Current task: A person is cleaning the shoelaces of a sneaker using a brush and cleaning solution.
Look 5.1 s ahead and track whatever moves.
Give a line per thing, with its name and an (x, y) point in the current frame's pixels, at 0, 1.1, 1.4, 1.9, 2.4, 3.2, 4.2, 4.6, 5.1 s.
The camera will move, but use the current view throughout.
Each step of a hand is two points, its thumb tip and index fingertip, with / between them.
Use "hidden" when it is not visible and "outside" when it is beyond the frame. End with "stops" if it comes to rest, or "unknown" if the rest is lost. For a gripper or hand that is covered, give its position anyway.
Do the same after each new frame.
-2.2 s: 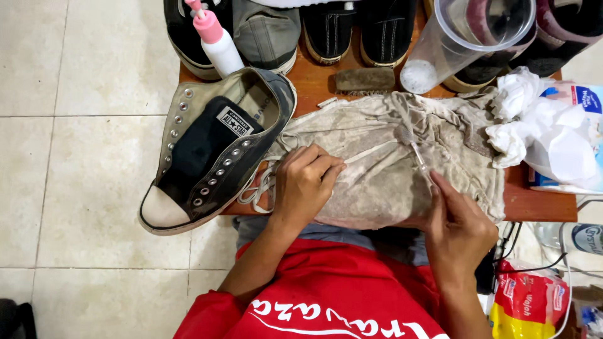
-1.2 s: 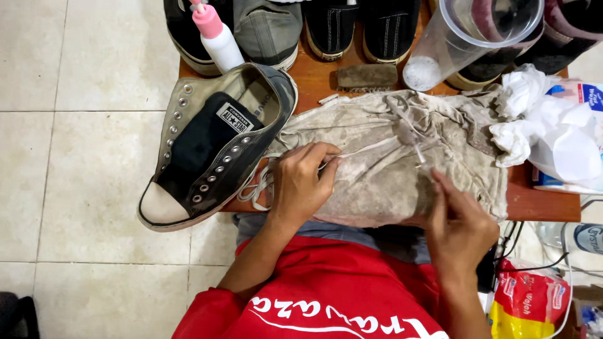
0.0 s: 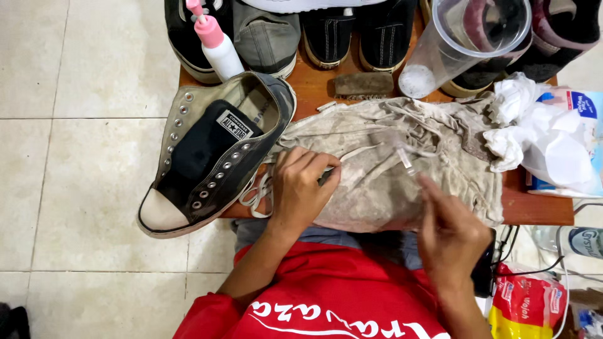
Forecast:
clear plastic toothbrush: (411, 169) (419, 167) (421, 164) (398, 180) (380, 189) (410, 170) (372, 146) (375, 124) (371, 176)
left hand: (333, 166)/(334, 169) (328, 169)/(336, 163) (329, 166)/(336, 163) (325, 171)/(336, 161) (328, 166)/(336, 161) (339, 165)/(335, 166) (334, 161)/(345, 159) (341, 160)/(342, 158) (331, 164)/(329, 166)
right hand: (429, 189)/(431, 173) (434, 188)/(431, 173) (429, 186)/(426, 170) (421, 198)/(421, 181) (397, 209)/(391, 190) (413, 195)/(412, 177) (372, 175)/(388, 149) (380, 150)/(382, 141) (395, 195)/(388, 181)

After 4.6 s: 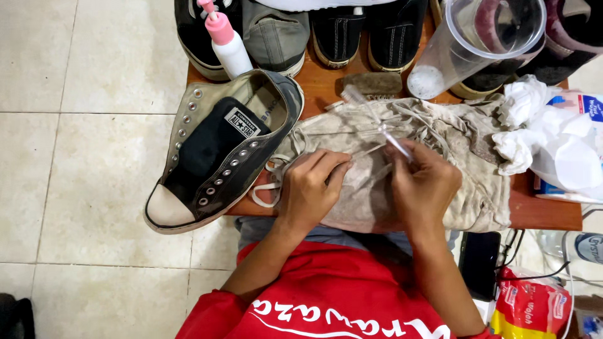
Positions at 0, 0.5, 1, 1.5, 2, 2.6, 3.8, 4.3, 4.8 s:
clear plastic toothbrush: (382, 127) (377, 179) (386, 182) (426, 166) (370, 186) (427, 168) (388, 191) (467, 181) (541, 37)
dirty white shoelace: (358, 156) (347, 161) (346, 162) (349, 162) (347, 162) (349, 161) (353, 166) (350, 163) (353, 160)
left hand: (347, 163)/(348, 160) (337, 166)/(335, 168) (333, 168)/(330, 172) (335, 167)/(333, 172) (333, 167)/(331, 170) (335, 166)/(334, 171) (337, 171)/(346, 173) (335, 172)/(341, 172) (337, 168)/(345, 171)
right hand: (386, 153)/(389, 144) (401, 199)/(394, 184) (408, 218)/(392, 186) (441, 193)/(434, 175) (403, 217)/(385, 189) (442, 196)/(436, 178) (408, 216)/(398, 194) (467, 188)/(465, 178) (559, 28)/(591, 28)

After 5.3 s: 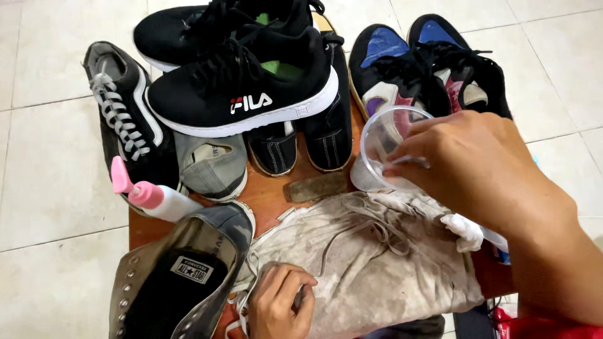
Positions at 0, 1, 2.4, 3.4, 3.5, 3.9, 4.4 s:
clear plastic toothbrush: (400, 162) (469, 159) (346, 299) (372, 285) (356, 297) (363, 285) (388, 264)
dirty white shoelace: (319, 271) (319, 278) (316, 292) (323, 287) stops
left hand: (305, 282)/(312, 287) (302, 283)/(307, 287) (305, 296)/(305, 302) (311, 291)/(311, 300) (307, 290)/(312, 298) (314, 290)/(314, 294) (319, 295)/(312, 293)
right hand: (390, 159)/(397, 157) (497, 186)/(503, 178) (388, 329)/(360, 305) (412, 310)/(394, 286) (392, 323)/(368, 302) (395, 325)/(369, 292) (408, 291)/(395, 273)

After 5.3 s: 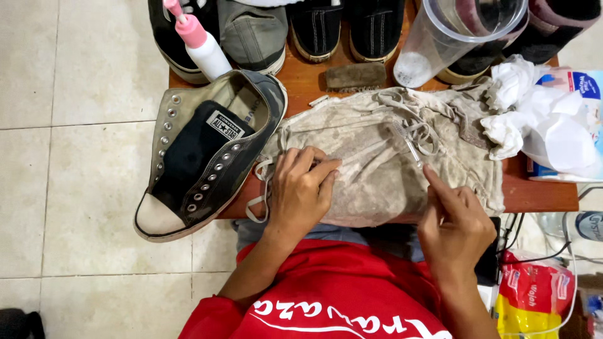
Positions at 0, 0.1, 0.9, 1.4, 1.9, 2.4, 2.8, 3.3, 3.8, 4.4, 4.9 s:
clear plastic toothbrush: (420, 163) (382, 189) (380, 185) (421, 164) (400, 172) (407, 166) (410, 174) (369, 181) (398, 167) (383, 137) (391, 128)
dirty white shoelace: (346, 163) (344, 164) (341, 164) (342, 160) (348, 158) (342, 160) (345, 165) (339, 160) (352, 153) (358, 154) (337, 156)
left hand: (333, 171)/(340, 161) (331, 167)/(339, 163) (327, 164)/(333, 159) (335, 166)/(331, 167) (336, 163)/(341, 154) (339, 166)/(333, 157) (335, 160)/(342, 154) (331, 166)/(333, 160) (343, 157)/(339, 160) (346, 155)/(346, 158) (328, 166)/(329, 163)
right hand: (439, 194)/(426, 169) (423, 213)/(406, 181) (410, 214)/(390, 187) (441, 195)/(429, 170) (428, 202)/(414, 175) (434, 192)/(424, 171) (434, 192)/(430, 174) (407, 209)/(391, 181) (420, 200)/(404, 174) (389, 152)/(390, 147) (403, 158)/(405, 128)

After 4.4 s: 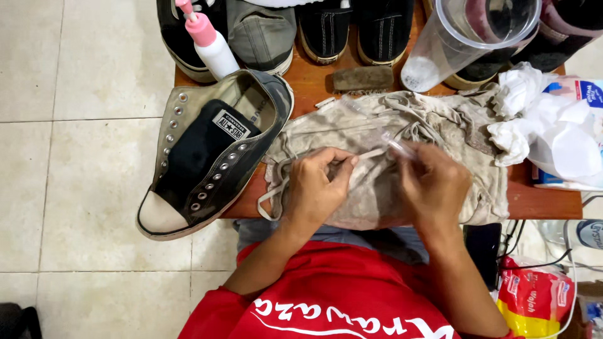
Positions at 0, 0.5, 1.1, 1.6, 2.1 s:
clear plastic toothbrush: (388, 140) (398, 131) (373, 184) (377, 183) (403, 165)
dirty white shoelace: (363, 156) (341, 159) (349, 162) stops
left hand: (351, 158)/(351, 161) (333, 168)/(334, 165) (337, 171)/(329, 171) stops
right hand: (393, 156)/(395, 150) (409, 162)/(411, 132) (403, 209)/(391, 184) (415, 202)/(405, 181) (413, 196)/(400, 182)

